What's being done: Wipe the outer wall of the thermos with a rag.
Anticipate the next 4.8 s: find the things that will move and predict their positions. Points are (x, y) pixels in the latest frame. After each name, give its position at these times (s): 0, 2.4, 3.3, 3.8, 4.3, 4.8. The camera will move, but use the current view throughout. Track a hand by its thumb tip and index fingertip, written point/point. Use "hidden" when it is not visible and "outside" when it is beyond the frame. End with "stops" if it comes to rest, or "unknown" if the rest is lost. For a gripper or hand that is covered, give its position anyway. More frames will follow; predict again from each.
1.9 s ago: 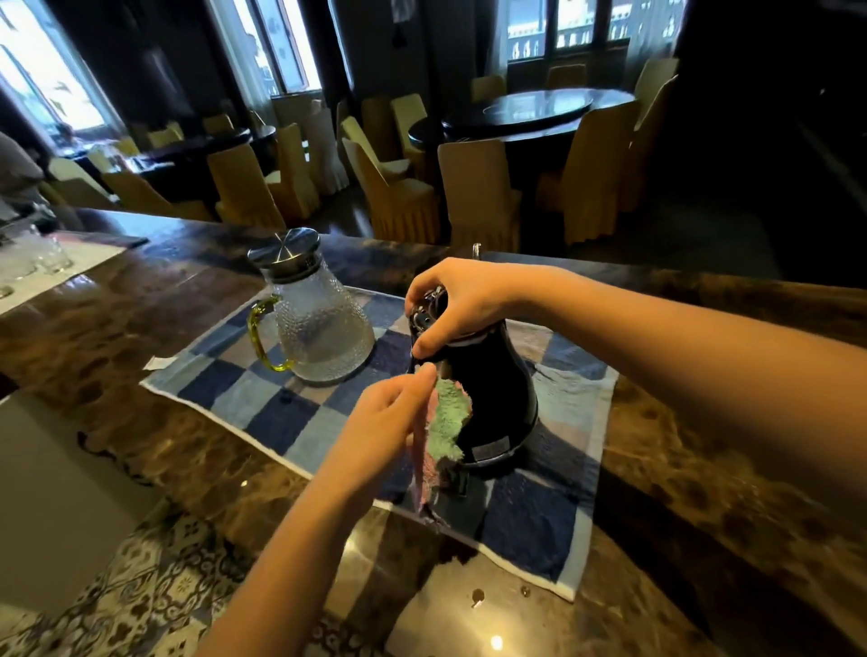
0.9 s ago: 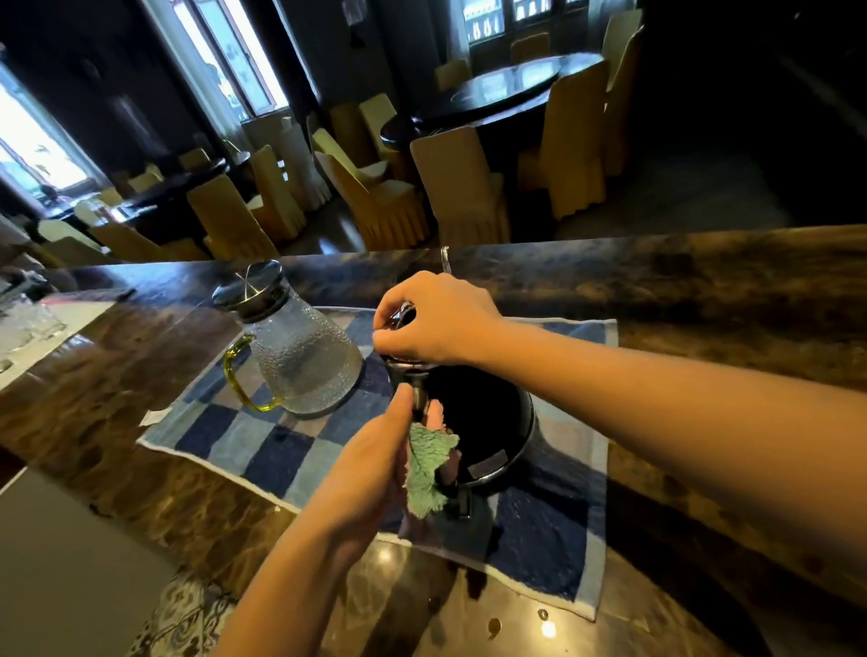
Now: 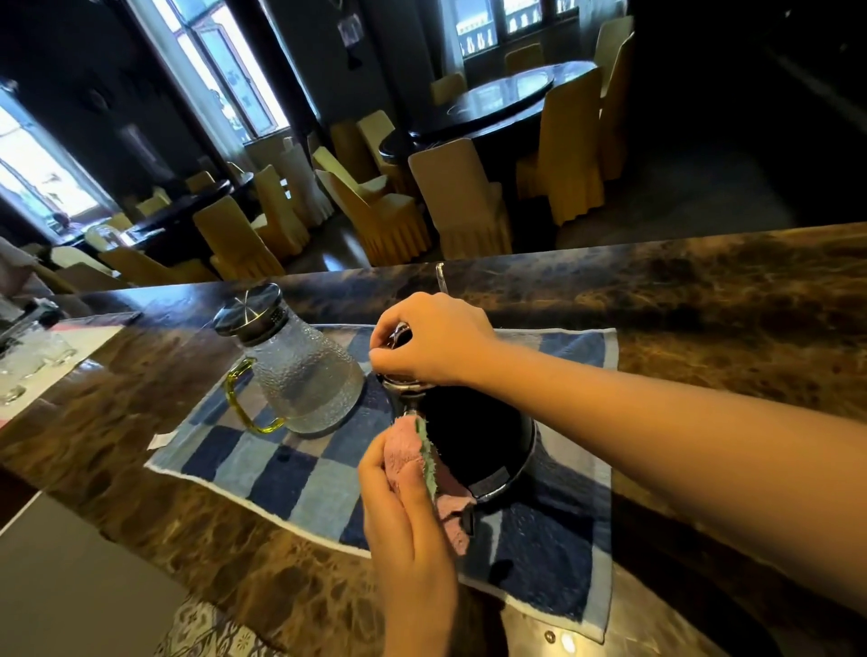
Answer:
pink and green rag: (428, 477) (460, 530) (405, 504) (301, 473) (378, 397) (374, 426)
black gooseneck thermos kettle: (467, 427) (463, 428) (459, 431) (433, 429) (425, 436) (424, 428)
left hand: (404, 452)/(403, 414) (405, 501)/(447, 486) (402, 530)/(414, 482) (311, 435)/(328, 419) (379, 387)/(375, 365) (410, 433)/(374, 375)
right hand: (366, 349)/(371, 350) (370, 339)/(373, 343) (375, 341)/(374, 347) (384, 335)/(381, 343) (389, 328)/(383, 336) (398, 325)/(393, 333)

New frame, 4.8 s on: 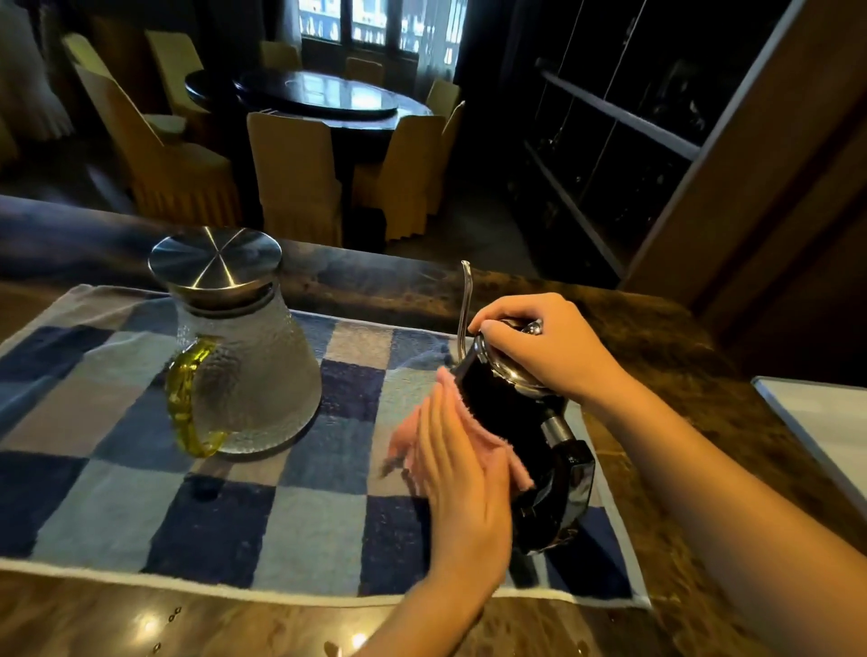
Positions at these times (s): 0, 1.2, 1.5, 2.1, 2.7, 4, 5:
pink and green rag: (454, 436) (447, 448) (458, 377) (458, 407) (449, 420) (473, 418) (446, 372)
black gooseneck thermos kettle: (518, 436) (516, 430) (503, 438) (506, 435) (528, 437) (516, 436) (489, 431)
left hand: (505, 443)/(458, 375) (510, 457)/(456, 402) (442, 329)/(480, 334) (460, 329)/(486, 302) (513, 384)/(481, 324) (496, 420)/(453, 353) (463, 331)/(479, 357)

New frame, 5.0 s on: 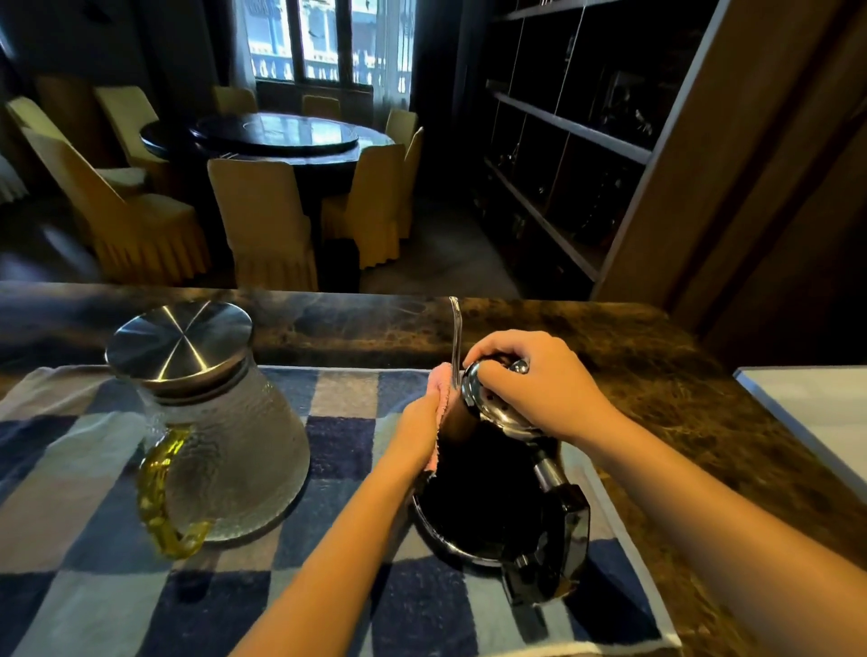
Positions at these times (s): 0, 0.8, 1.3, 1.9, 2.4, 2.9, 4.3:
pink and green rag: (438, 413) (460, 355) (457, 325) (448, 435) (446, 440) (507, 364) (592, 419)
black gooseneck thermos kettle: (490, 481) (488, 451) (485, 459) (490, 464) (495, 471) (511, 483) (549, 462)
left hand: (449, 370)/(469, 393) (469, 317)/(475, 333) (464, 292)/(483, 302) (480, 366)/(505, 369) (468, 381)/(483, 393) (499, 350)/(516, 385) (564, 384)/(511, 332)
right hand: (472, 362)/(458, 366) (474, 355)/(455, 350) (475, 362)/(458, 358) (475, 358)/(462, 350) (473, 358)/(472, 351) (507, 302)/(470, 328) (572, 366)/(538, 341)

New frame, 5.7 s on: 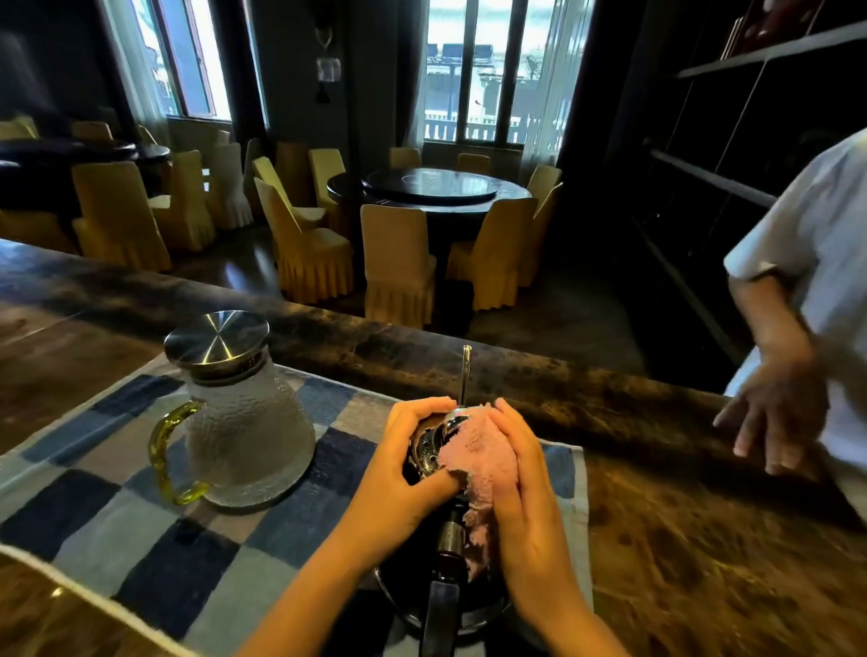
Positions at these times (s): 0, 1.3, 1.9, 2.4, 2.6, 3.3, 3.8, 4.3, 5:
pink and green rag: (478, 467) (503, 463) (509, 445) (505, 443) (473, 399) (480, 404) (524, 499) (525, 519) (498, 559)
black gooseneck thermos kettle: (444, 531) (447, 517) (452, 517) (459, 520) (455, 519) (451, 516) (452, 522) (450, 518) (442, 518)
left hand: (466, 474)/(456, 402) (429, 409)/(455, 391) (413, 417)/(443, 394) (419, 416)/(446, 393) (422, 415)/(451, 392) (415, 413)/(446, 393) stops
right hand: (488, 464)/(484, 407) (488, 484)/(459, 493) (494, 455)/(469, 457) (500, 439)/(475, 440) (461, 398)/(484, 408) (463, 401)/(464, 407) (496, 511)/(486, 524) (502, 521)/(477, 537) (469, 550)/(457, 528)

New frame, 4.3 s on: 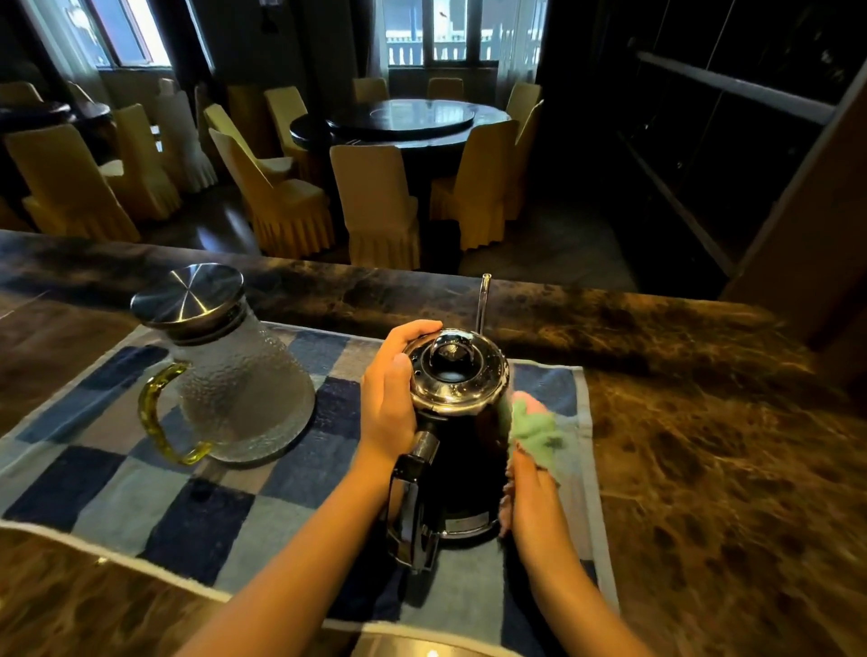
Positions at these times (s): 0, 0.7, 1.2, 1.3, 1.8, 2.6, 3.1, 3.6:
pink and green rag: (531, 440) (508, 479) (512, 496) (495, 481) (490, 509) (402, 393) (331, 437) (370, 420)
black gooseneck thermos kettle: (457, 447) (448, 448) (451, 451) (445, 449) (440, 443) (351, 497) (424, 461) (431, 452)
left hand: (409, 347)/(440, 327) (407, 349)/(437, 328) (408, 349)/(438, 330) (405, 351)/(436, 329) (405, 348)/(436, 325) (310, 344)/(365, 333) (307, 392)/(342, 419) (367, 430)/(406, 453)
right hand: (508, 445)/(486, 463) (479, 475)/(466, 456) (484, 488)/(469, 485) (464, 474)/(464, 458) (442, 495)/(436, 508) (390, 379)/(390, 361) (398, 333)/(398, 339) (428, 333)/(413, 334)

